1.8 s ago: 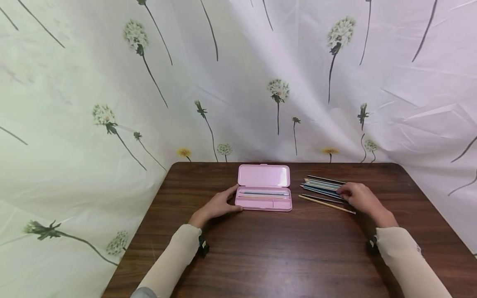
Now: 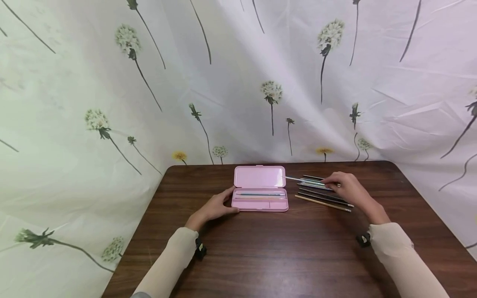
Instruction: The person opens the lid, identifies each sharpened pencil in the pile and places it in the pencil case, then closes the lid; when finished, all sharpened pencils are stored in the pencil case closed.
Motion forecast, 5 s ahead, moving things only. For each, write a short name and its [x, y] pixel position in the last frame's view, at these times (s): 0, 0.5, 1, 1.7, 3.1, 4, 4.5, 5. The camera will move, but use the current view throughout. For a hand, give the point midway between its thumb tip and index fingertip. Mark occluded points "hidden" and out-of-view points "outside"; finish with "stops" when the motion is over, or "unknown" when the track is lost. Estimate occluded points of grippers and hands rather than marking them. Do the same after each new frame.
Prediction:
pale blue pencil: [309, 182] [286, 175] [263, 180] [260, 192] stops
right hand: [315, 183] [293, 178] [271, 181] [262, 191] [266, 191] [313, 175] [328, 182] [331, 188]

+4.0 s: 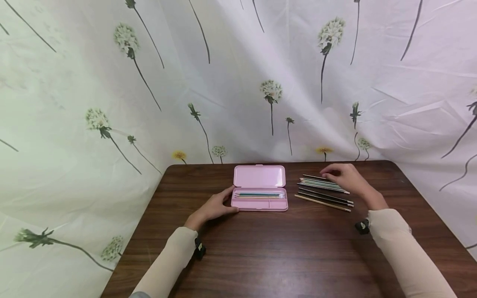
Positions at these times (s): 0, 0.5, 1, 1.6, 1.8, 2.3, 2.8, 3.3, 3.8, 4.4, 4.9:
pale yellow pencil: hidden [324, 187] [324, 187] [324, 187] [324, 187] [324, 188] [322, 185] [311, 177] [290, 175] [269, 177] [261, 182]
right hand: [313, 175] [328, 182] [331, 188] [330, 189] [331, 190] [330, 192] [330, 188] [318, 181] [299, 176] [278, 177] [268, 181]

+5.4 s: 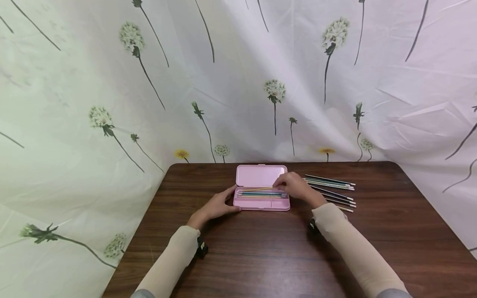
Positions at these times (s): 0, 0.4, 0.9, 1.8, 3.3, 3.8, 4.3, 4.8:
right hand: [266, 187] [265, 191] [267, 191] [302, 176] [334, 191] stops

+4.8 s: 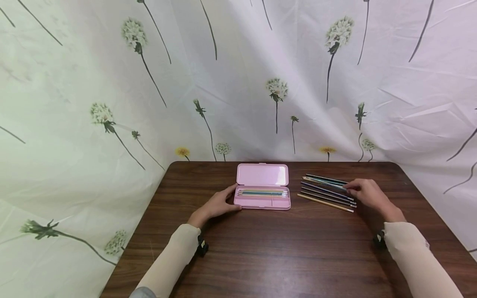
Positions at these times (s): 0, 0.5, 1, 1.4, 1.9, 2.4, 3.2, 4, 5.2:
teal pencil: [327, 184] [321, 177] [307, 173] [293, 171] [278, 170] [267, 176] [263, 187] stops
right hand: [336, 189] [329, 182] [315, 176] [302, 173] [285, 171] [273, 176] [266, 186] [265, 189] [281, 177]

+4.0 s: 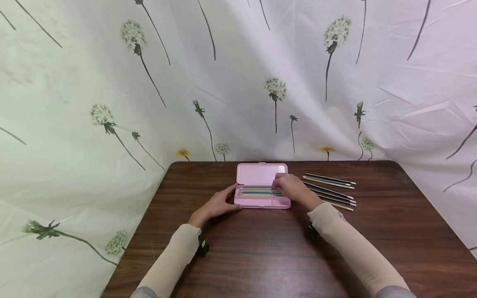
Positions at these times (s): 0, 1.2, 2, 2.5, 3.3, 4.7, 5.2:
grey-blue pencil: [329, 180] [329, 180] [329, 180] [329, 180] [324, 181] [319, 171] [308, 170]
right hand: [265, 189] [281, 177] [323, 172] [333, 179] [328, 183] [326, 174] [314, 172]

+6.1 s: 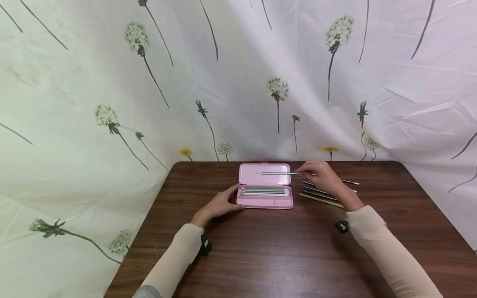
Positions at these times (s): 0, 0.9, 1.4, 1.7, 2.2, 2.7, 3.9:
grey-blue pencil: [282, 173] [265, 187] stops
right hand: [289, 173] [270, 185] [267, 191] [267, 193] [267, 184] [263, 168] [257, 166]

